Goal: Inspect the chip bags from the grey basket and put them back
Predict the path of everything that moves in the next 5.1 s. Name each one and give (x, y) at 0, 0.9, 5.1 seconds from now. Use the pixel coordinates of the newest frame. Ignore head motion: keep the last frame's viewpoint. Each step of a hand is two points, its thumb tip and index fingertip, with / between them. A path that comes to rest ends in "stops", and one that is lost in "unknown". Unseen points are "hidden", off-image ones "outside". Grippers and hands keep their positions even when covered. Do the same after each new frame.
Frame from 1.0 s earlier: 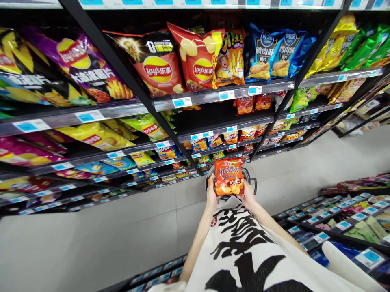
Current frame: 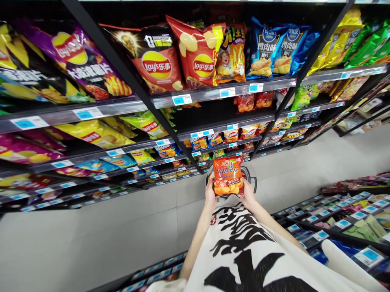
orange-red chip bag: (227, 176) (228, 177) (234, 180)
left hand: (214, 177)/(217, 179) (213, 177)/(216, 181) (224, 185)/(220, 175)
right hand: (240, 177)/(240, 181) (239, 178)/(240, 181) (248, 172)/(247, 169)

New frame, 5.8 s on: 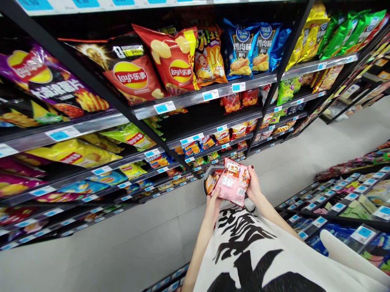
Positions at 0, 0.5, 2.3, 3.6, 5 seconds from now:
left hand: (220, 186)/(219, 179) (221, 186)/(220, 180) (218, 185)/(219, 180) (219, 185)/(220, 179) (233, 191)/(218, 177)

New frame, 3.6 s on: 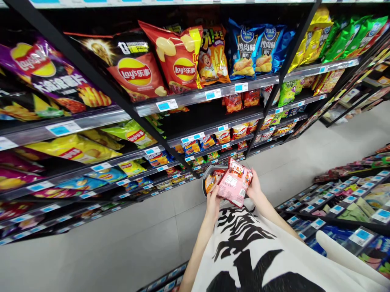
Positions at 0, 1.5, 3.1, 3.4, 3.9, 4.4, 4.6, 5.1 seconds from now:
orange-red chip bag: (235, 182) (228, 180) (226, 170) (236, 168) (241, 161) (250, 111) (251, 104) (254, 104)
left hand: (219, 184)/(220, 178) (234, 191)/(218, 176) (229, 176)/(215, 165) (231, 179)/(226, 163) (239, 168)/(232, 156) (248, 159)/(244, 154) (253, 160)/(249, 158) (250, 157)/(246, 156)
right hand: (250, 167)/(244, 170) (242, 169)/(238, 171) (225, 177)/(236, 158) (227, 175)/(247, 157) (239, 161)/(250, 147) (248, 114)/(262, 102) (249, 104)/(263, 93) (251, 101)/(266, 94)

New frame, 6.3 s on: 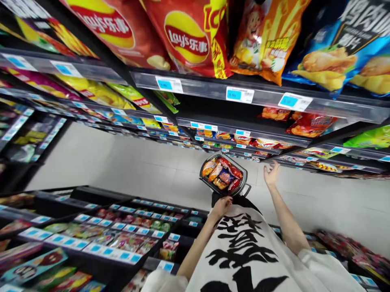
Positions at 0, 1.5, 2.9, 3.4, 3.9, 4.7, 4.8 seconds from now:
orange-red chip bag: (235, 173) (235, 173) (230, 184) (230, 178) (242, 172) (259, 175) (259, 176)
left hand: (230, 203)/(234, 200) (216, 207)/(218, 206) (218, 206)/(220, 200) (228, 188)/(223, 174) (254, 196)/(246, 181) unknown
right hand: (266, 166)/(273, 159) (229, 175)/(231, 173) (223, 182)/(227, 184) (240, 191)/(245, 196) (297, 197)/(291, 194) (282, 220)/(282, 196) (287, 225)/(285, 198)

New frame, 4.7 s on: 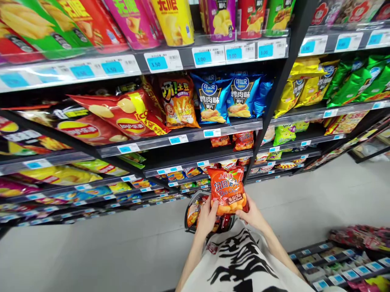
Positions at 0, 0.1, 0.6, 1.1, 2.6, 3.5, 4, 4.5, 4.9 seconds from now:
orange-red chip bag: (228, 191) (229, 192) (233, 192) (229, 190) (214, 192) (214, 191) (213, 192) (227, 197) (227, 197)
right hand: (234, 212)/(235, 195) (236, 213)/(237, 195) (246, 217)/(239, 192) (237, 216)/(235, 199) (238, 207)/(236, 200) (236, 204)/(240, 199) (234, 210)/(235, 198) (233, 207)/(233, 194) (234, 206)/(233, 193)

